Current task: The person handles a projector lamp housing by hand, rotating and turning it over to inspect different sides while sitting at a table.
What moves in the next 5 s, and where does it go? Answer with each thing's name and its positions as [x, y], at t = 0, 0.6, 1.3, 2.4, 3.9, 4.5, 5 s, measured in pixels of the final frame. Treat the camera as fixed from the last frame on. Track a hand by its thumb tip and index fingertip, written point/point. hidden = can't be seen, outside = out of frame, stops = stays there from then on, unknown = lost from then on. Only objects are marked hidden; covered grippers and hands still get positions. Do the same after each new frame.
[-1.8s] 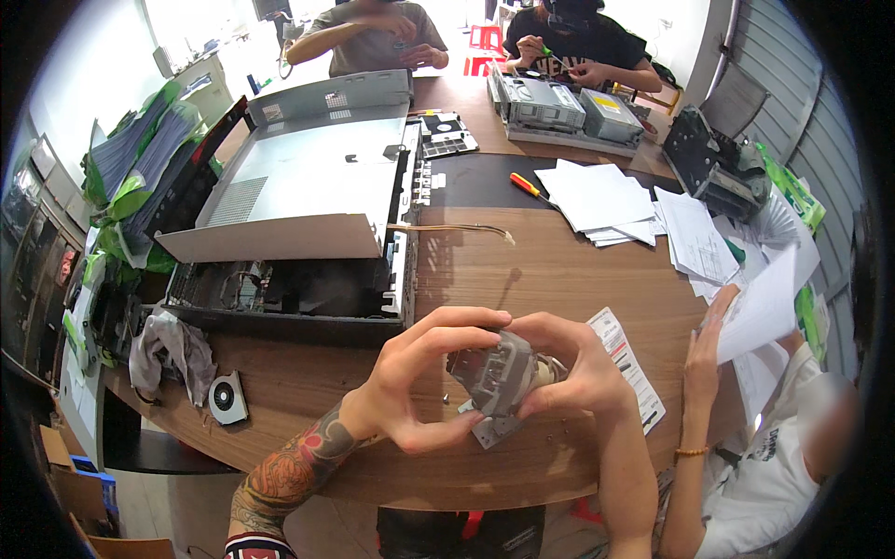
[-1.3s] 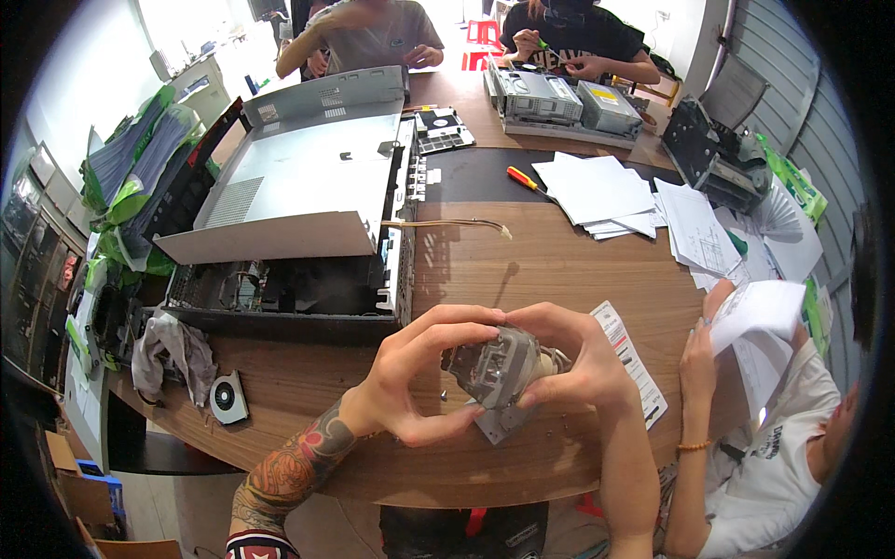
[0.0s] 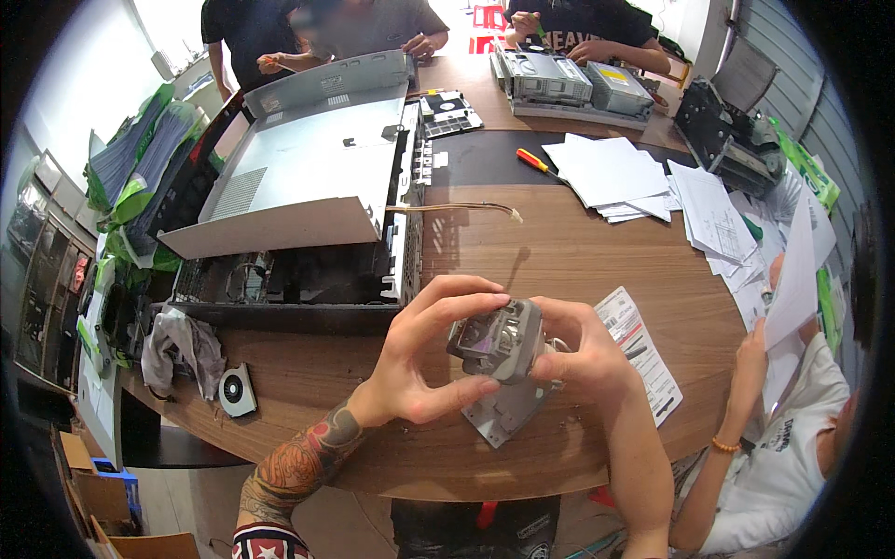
grey square lamp housing cover: [498, 340] [501, 328] [503, 328] [501, 326] [509, 325] [487, 322] [471, 319]
glass reflector lamp with grey base: [543, 361] [539, 369] [545, 357] [542, 353] [543, 363] [526, 355] [528, 376]
left hand: [489, 387]/[503, 299] [494, 375]/[496, 286] [496, 376]/[503, 284] [489, 377]/[481, 278] [491, 375]/[488, 275] [472, 378]/[468, 270] [442, 371]/[450, 263]
right hand: [529, 380]/[501, 318] [544, 344]/[503, 325] [530, 355]/[508, 312] [540, 351]/[510, 332] [561, 338]/[509, 328] [559, 376]/[509, 326] [564, 417]/[507, 335]

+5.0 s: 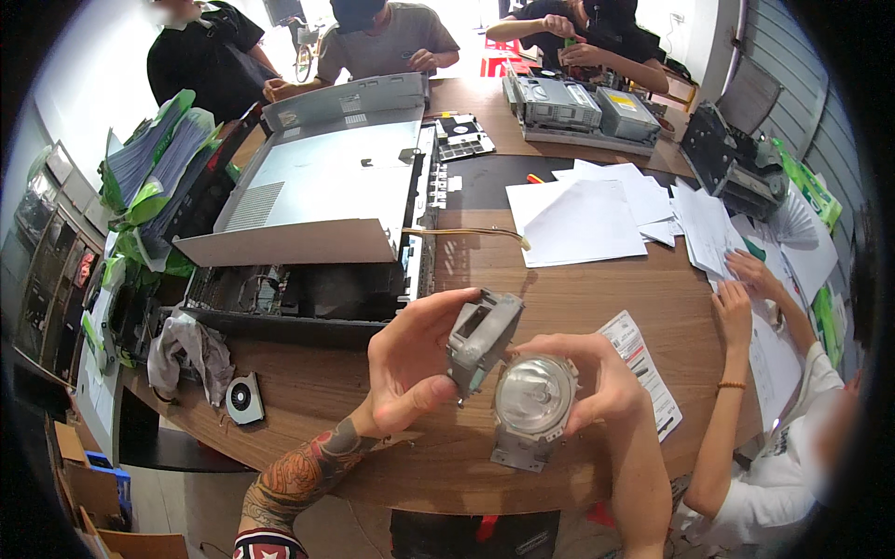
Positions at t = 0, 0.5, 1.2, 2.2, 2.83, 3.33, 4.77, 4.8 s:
grey square lamp housing cover: [482, 340] [496, 347] [498, 347] [515, 358] [517, 350] [513, 349] [512, 360] [513, 362]
glass reflector lamp with grey base: [534, 394] [542, 393] [538, 388] [544, 383] [548, 376] [542, 358] [480, 399] [480, 401]
left hand: [455, 387]/[464, 285] [463, 398]/[478, 297] [472, 406]/[479, 300] [489, 402]/[508, 316] [493, 390]/[515, 310] [494, 403]/[524, 329] [512, 408]/[542, 349] [513, 410]/[543, 352]
right hand: [568, 433]/[514, 356] [569, 443]/[520, 359] [566, 433]/[520, 355] [547, 404]/[518, 345] [536, 387]/[517, 334] [515, 392]/[521, 303] [543, 399]/[561, 279] [534, 406]/[549, 287]

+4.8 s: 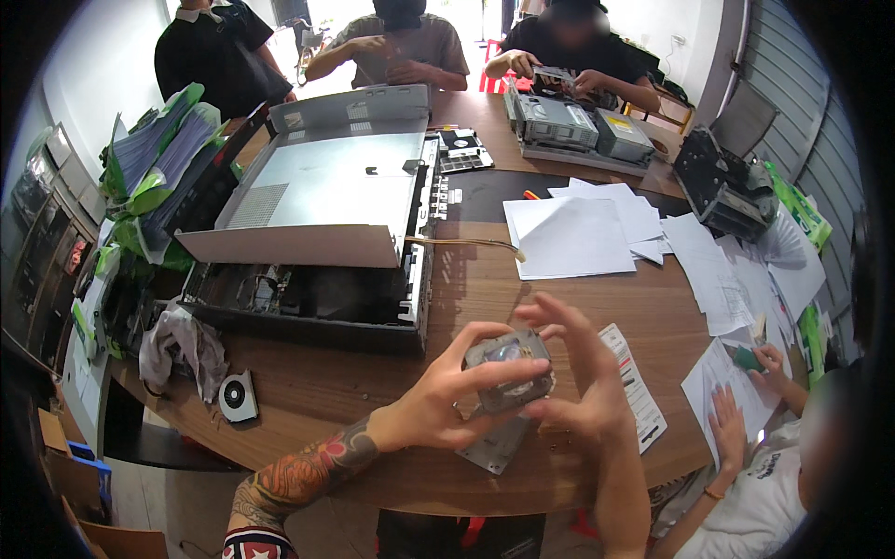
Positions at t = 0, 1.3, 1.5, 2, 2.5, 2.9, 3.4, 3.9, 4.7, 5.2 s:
grey square lamp housing cover: [508, 366] [568, 336] [567, 345] [558, 355] [556, 362] [550, 361] [559, 360] [562, 353] [576, 343] [579, 338]
glass reflector lamp with grey base: [475, 402] [487, 364] [474, 369] [482, 374] stops
left hand: [505, 412]/[538, 357] [483, 403]/[465, 328] [485, 412]/[466, 330] [491, 419]/[469, 342] [486, 427]/[471, 343] [484, 424]/[466, 334] [477, 422]/[474, 329] [471, 424]/[470, 339] stops
right hand: [528, 407]/[545, 296] [584, 349]/[553, 306] [594, 348]/[547, 322] [589, 355]/[535, 337] [579, 363]/[535, 346] [563, 363]/[530, 339] [590, 363]/[533, 334] [599, 353]/[539, 331] [621, 329]/[549, 317] [628, 322]/[548, 310]

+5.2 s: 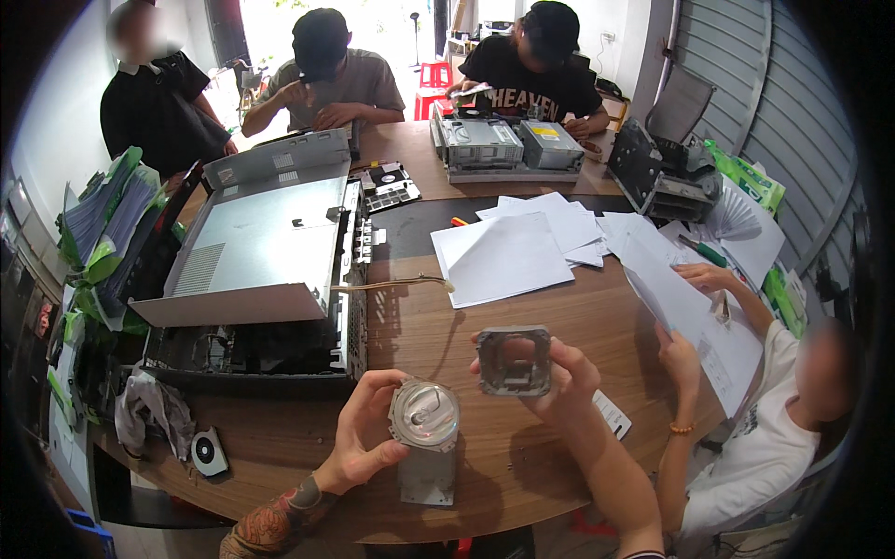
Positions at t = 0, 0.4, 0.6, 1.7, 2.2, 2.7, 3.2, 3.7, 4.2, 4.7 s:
grey square lamp housing cover: [513, 362] [515, 365] [519, 361] [506, 381] [500, 389] [500, 383] [507, 380] [498, 385] [499, 379] [507, 368]
glass reflector lamp with grey base: [424, 415] [427, 418] [429, 417] [436, 424] stops
left hand: [412, 455]/[406, 376] [417, 459]/[408, 377] [417, 459]/[409, 377] [414, 462]/[426, 382] [413, 459]/[429, 385] [412, 459]/[429, 382] [411, 458]/[428, 383] [417, 453]/[428, 382] [422, 454]/[432, 376] [427, 464]/[421, 376]
right hand: [559, 341]/[481, 338] [559, 347]/[483, 342] [562, 345]/[485, 341] [544, 365]/[481, 361] [528, 380]/[473, 370] [529, 369]/[474, 367] [543, 363]/[479, 365] [527, 376]/[475, 359] [530, 364]/[477, 355] [543, 351]/[487, 344]

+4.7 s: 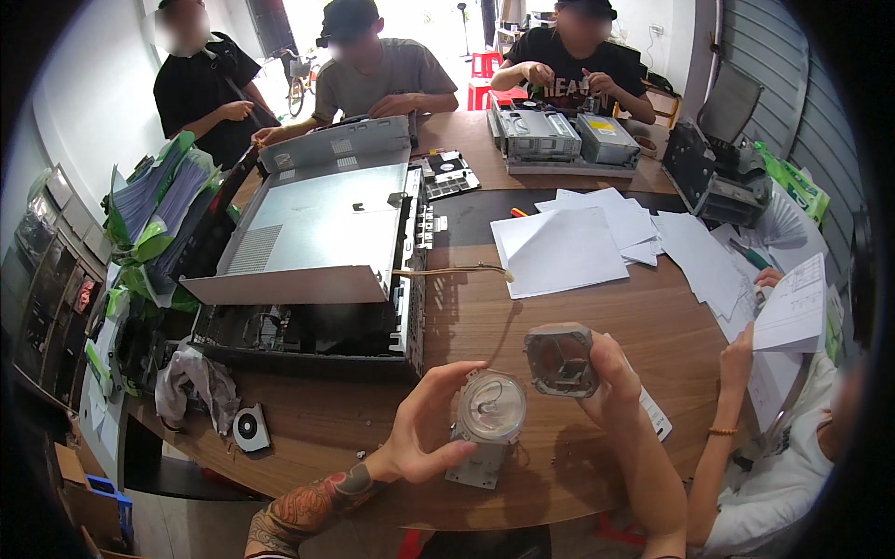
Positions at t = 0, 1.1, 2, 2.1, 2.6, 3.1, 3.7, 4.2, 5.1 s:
grey square lamp housing cover: [562, 359] [532, 386] [537, 387] [537, 389] [535, 389] [527, 391] [521, 389] [526, 392] [542, 429]
glass reflector lamp with grey base: [491, 407] [491, 401] [489, 404] [487, 404] [480, 399] [490, 405] [487, 409] [490, 413] [479, 384]
left hand: [475, 450]/[477, 363] [491, 434]/[475, 373] [491, 439]/[466, 378] [489, 438]/[461, 379] [485, 438]/[454, 376] [492, 437]/[468, 381] [500, 433]/[488, 375] [504, 432]/[489, 371] [492, 420]/[458, 349]
right hand: [598, 345]/[543, 334] [537, 391]/[514, 355] [541, 397]/[522, 353] [540, 398]/[521, 352] [536, 398]/[519, 353] [521, 410]/[514, 358] [508, 414]/[519, 350] [513, 409]/[517, 354] [534, 454]/[506, 394]

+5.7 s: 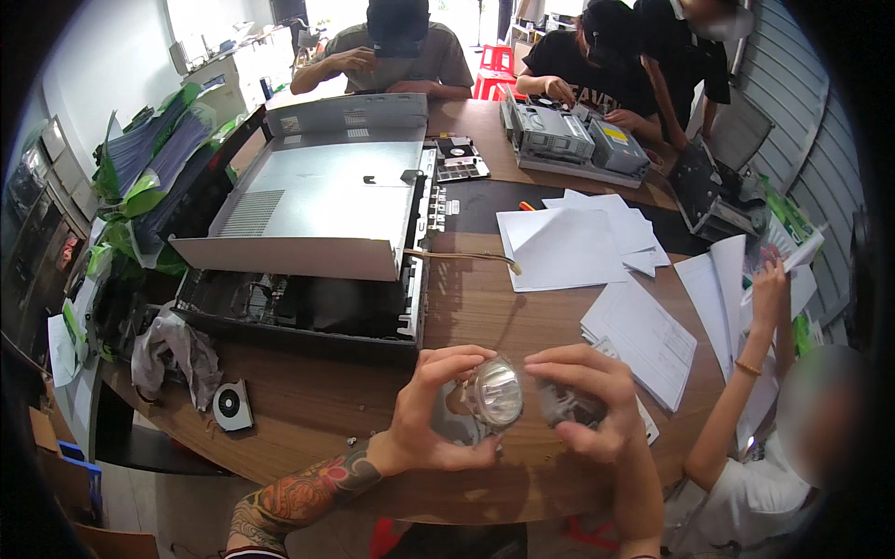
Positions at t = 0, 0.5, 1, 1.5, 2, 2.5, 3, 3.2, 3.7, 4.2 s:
grey square lamp housing cover: [568, 402] [554, 417] [541, 419] [542, 420] [542, 413] [537, 416] [544, 421] [546, 421] [541, 436] [534, 435]
glass reflector lamp with grey base: [491, 393] [478, 383] [468, 379] [469, 377] [475, 369] [477, 384] [477, 385] [478, 386] [477, 393] [479, 397]
left hand: [496, 434]/[478, 358] [484, 430]/[458, 345] [478, 424]/[450, 339] [479, 422]/[462, 336] [479, 414]/[461, 324] [478, 429]/[466, 337] [484, 427]/[466, 340] [484, 428]/[465, 351] [488, 426]/[484, 354] [488, 424]/[498, 353]
right hand: [565, 431]/[540, 367] [538, 442]/[523, 389] [524, 445]/[509, 391] [524, 443]/[515, 383] [524, 436]/[515, 377] [520, 439]/[511, 371] [524, 443]/[513, 382] [531, 442]/[519, 384] [522, 462]/[500, 411] [520, 455]/[499, 404]

